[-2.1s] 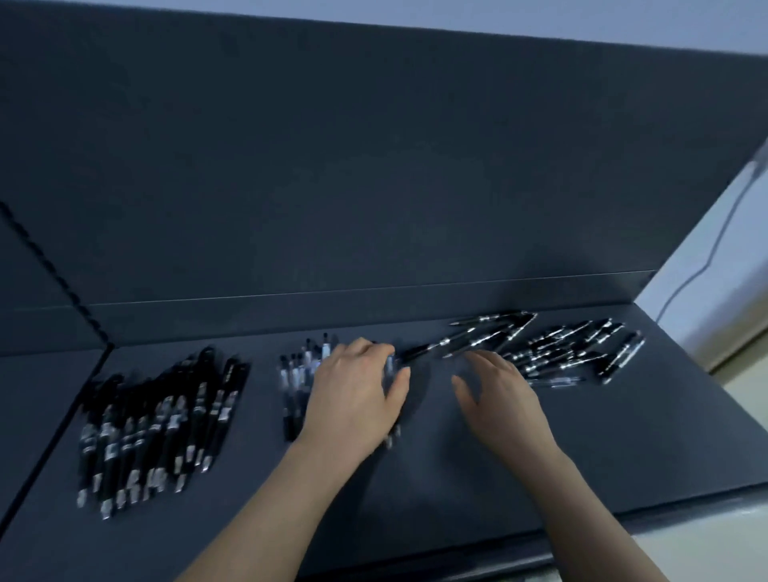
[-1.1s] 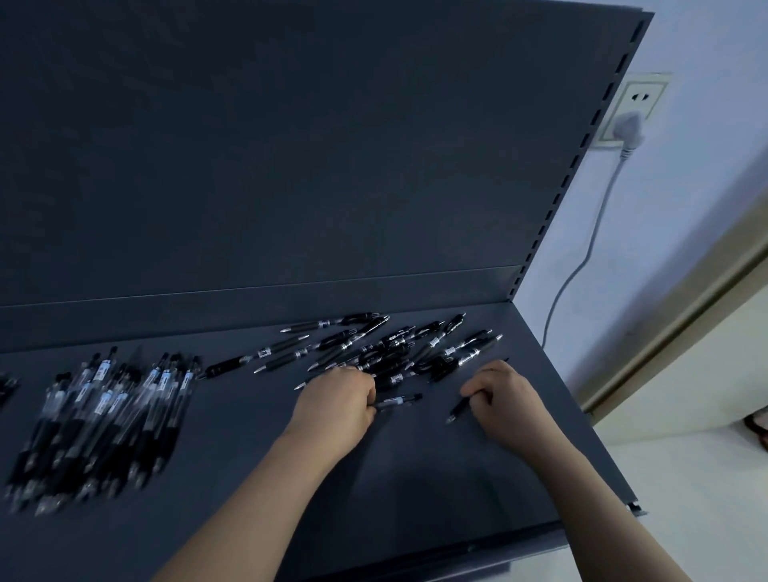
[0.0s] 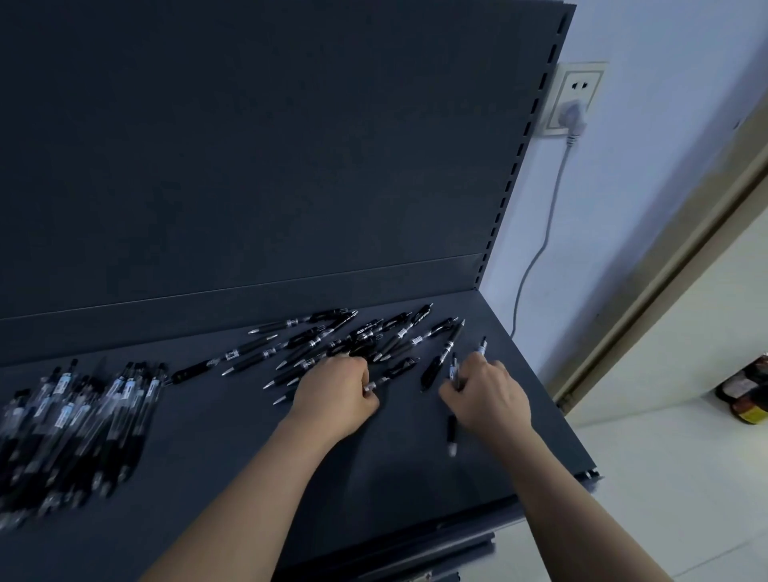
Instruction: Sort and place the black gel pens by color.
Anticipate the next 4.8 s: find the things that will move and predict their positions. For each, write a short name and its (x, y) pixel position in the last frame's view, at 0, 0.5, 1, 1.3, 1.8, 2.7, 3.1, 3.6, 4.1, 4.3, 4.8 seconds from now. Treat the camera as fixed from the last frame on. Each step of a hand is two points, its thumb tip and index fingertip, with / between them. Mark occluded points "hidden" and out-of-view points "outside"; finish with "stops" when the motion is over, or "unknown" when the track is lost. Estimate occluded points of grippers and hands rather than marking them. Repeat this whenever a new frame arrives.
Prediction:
bunch of transparent gel pens: (455, 396) (484, 386) (492, 378) (482, 356) (439, 318) (419, 315) (408, 324) (415, 333) (455, 340) (445, 337) (365, 321)
bunch of black gel pens: (386, 377) (421, 356) (439, 350) (409, 339) (340, 322) (284, 319) (281, 317) (344, 338) (395, 363) (373, 366) (213, 337)
left hand: (370, 383)/(367, 378) (434, 367)/(411, 353) (445, 358)/(426, 351) (402, 359)/(396, 367) (360, 342)/(351, 344) (302, 339)/(318, 336) (316, 341)/(305, 345) (361, 347)/(344, 364) (411, 385)/(382, 380) (389, 393)/(368, 397) (225, 364)/(220, 368)
right hand: (450, 377)/(467, 374) (485, 374)/(501, 388) (489, 365)/(501, 383) (481, 346)/(477, 360) (436, 332)/(448, 337) (415, 321)/(414, 331) (400, 334)/(396, 320) (407, 350)/(397, 349) (445, 355)/(448, 362) (437, 350)/(442, 358) (363, 330)/(377, 343)

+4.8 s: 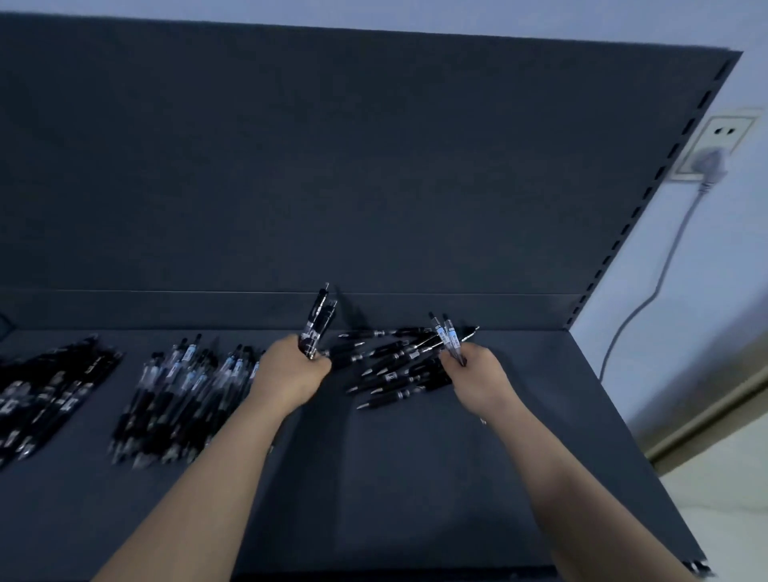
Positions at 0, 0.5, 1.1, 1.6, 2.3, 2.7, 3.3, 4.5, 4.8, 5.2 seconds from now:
bunch of transparent gel pens: (454, 344) (444, 340) (374, 345) (276, 353) (59, 393) (61, 382) (61, 377) hidden hidden hidden
bunch of black gel pens: (313, 335) (316, 335) (299, 363) (115, 381) outside outside outside hidden hidden hidden
left hand: (319, 361)/(315, 365) (323, 368)/(317, 360) (332, 390)/(318, 385) (144, 364)/(154, 380) outside outside outside (126, 398)/(134, 373) (154, 380)/(164, 351) (319, 370)/(327, 353)
right hand: (449, 353)/(464, 369) (437, 355)/(443, 366) (357, 388)/(362, 370) (253, 375)/(273, 388) (45, 405)/(50, 419) (58, 395)/(58, 410) (68, 398)/(56, 405) (202, 398)/(236, 383) (234, 396)/(270, 369) (411, 397)/(402, 386)

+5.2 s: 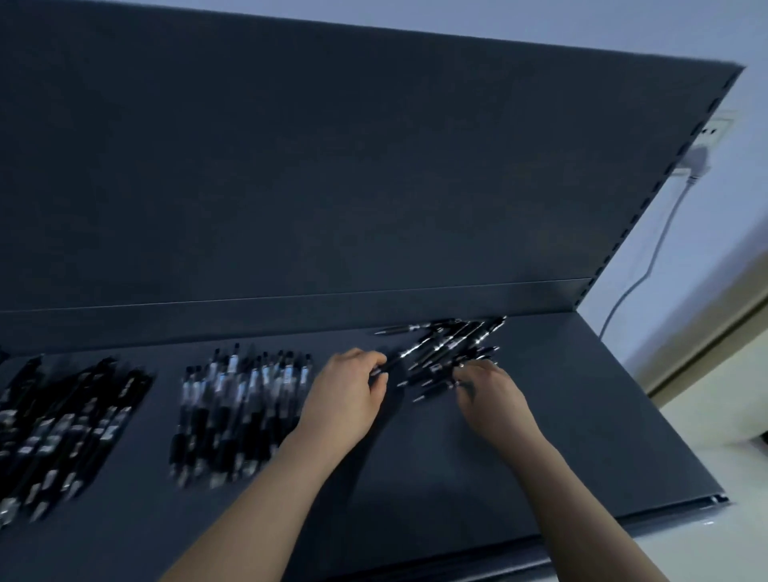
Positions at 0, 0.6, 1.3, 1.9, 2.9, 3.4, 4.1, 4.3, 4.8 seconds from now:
bunch of black gel pens: hidden (460, 372) (461, 366) (406, 333) (395, 340) (425, 342) (429, 338) (418, 337) (257, 352)
bunch of black gel pens: (450, 385) (509, 383) (519, 365) (499, 353) (470, 353) (497, 362) (500, 365) (500, 366) (377, 369)
left hand: (385, 367)/(385, 351) (457, 375)/(439, 373) (451, 371)/(444, 391) (403, 335)/(393, 348) (404, 352)/(393, 365) (434, 369)/(419, 365) (413, 346)/(411, 344) (415, 354)/(414, 364) (267, 374)/(280, 405)
right hand: (465, 385)/(451, 375) (515, 367)/(502, 368) (509, 349)/(520, 358) (492, 349)/(502, 350) (453, 333)/(469, 349) (484, 353)/(507, 358) (489, 353)/(507, 362) (490, 353)/(501, 362) (367, 348)/(384, 357)

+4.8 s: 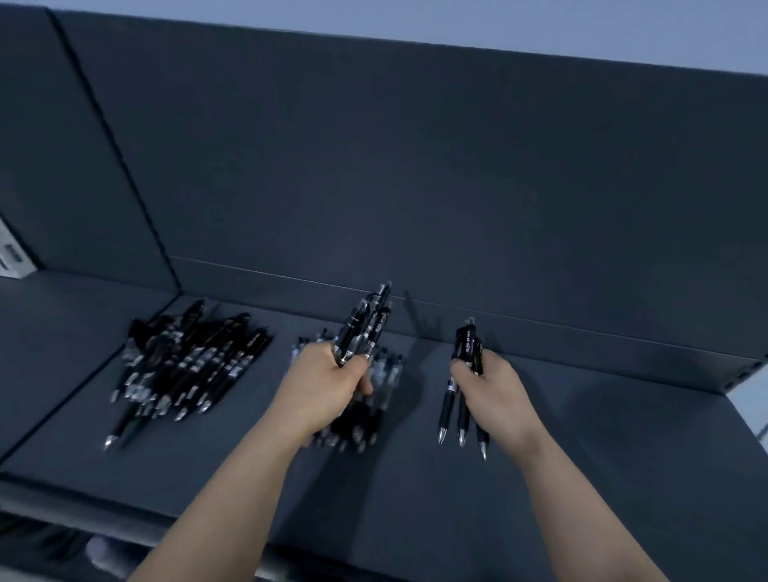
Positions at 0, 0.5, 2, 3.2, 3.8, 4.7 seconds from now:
bunch of black gel pens: (359, 337) (161, 329) hidden hidden hidden hidden
bunch of black gel pens: (464, 386) (235, 361) hidden hidden hidden hidden
pile of black gel pens: (186, 364) (186, 364) (193, 365) (201, 365) (186, 361) (186, 361)
left hand: (363, 359)/(367, 391) (156, 343)/(137, 357) (154, 338)/(147, 334) (146, 329)/(130, 311) (237, 350)/(246, 344) (328, 364)/(301, 385)
right hand: (459, 363)/(474, 376) (234, 343)/(237, 354) (171, 346)/(251, 331) (200, 352)/(271, 338) (305, 352)/(294, 355) (380, 390)/(406, 394)

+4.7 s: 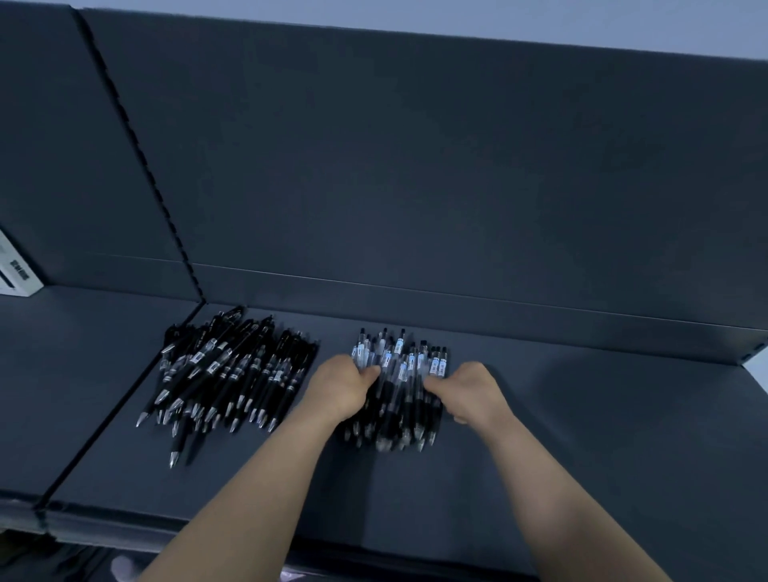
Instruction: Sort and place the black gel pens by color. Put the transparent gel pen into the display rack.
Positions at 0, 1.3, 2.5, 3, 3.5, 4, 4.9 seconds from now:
bunch of transparent gel pens: (361, 366) (369, 368) (278, 359) outside outside outside outside
bunch of transparent gel pens: (437, 382) (476, 390) (387, 364) (40, 401) outside outside outside
left hand: (375, 363)/(355, 387) (381, 369)/(366, 382) (288, 363)/(289, 395) outside outside outside outside
right hand: (430, 386)/(462, 388) (459, 387)/(488, 395) (379, 360)/(367, 366) (27, 398)/(9, 408) outside outside outside

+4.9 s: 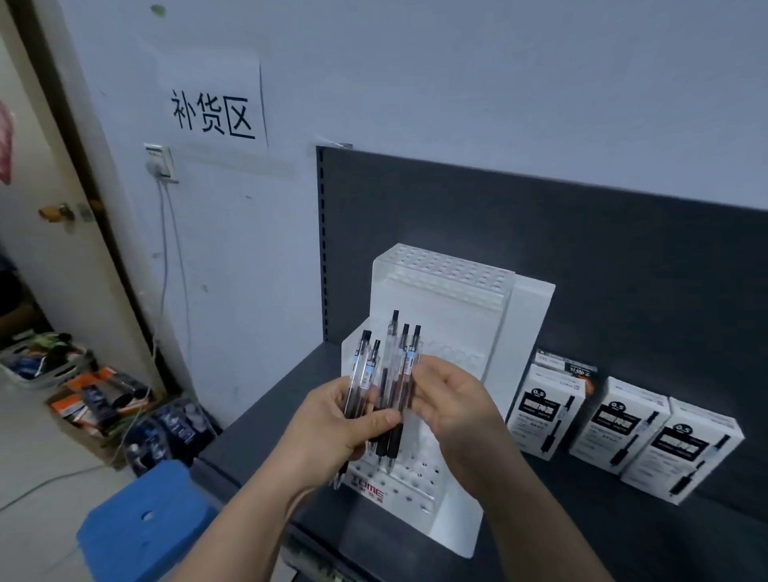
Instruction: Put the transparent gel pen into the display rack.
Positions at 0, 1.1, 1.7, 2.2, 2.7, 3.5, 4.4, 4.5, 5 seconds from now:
bunch of transparent gel pens: (359, 390) (302, 338) (331, 334) (307, 327) (316, 334) (325, 330) (345, 327) (335, 321) (339, 325)
transparent gel pen: hidden hidden (358, 331) (406, 286) (387, 308) (382, 304) stops
transparent gel pen: hidden hidden hidden hidden (330, 319) (406, 282) (380, 296) stops
transparent gel pen: hidden hidden hidden hidden hidden hidden (383, 324) (413, 305) (413, 311)
left hand: (400, 416)/(384, 407) (320, 347)/(317, 354) (349, 348)/(349, 357) (326, 333)/(327, 341) (341, 346)/(334, 343) (332, 339)/(348, 340) (356, 334)/(369, 340) (344, 331)/(360, 332) (338, 333)/(353, 346)
right hand: (413, 364)/(386, 368) (389, 295)/(384, 312) (363, 315)/(358, 310) (413, 274)/(416, 273) (396, 300)/(403, 320) (432, 276)/(424, 292) (395, 316)/(394, 317) (430, 293)/(431, 296) (427, 298)/(421, 316)

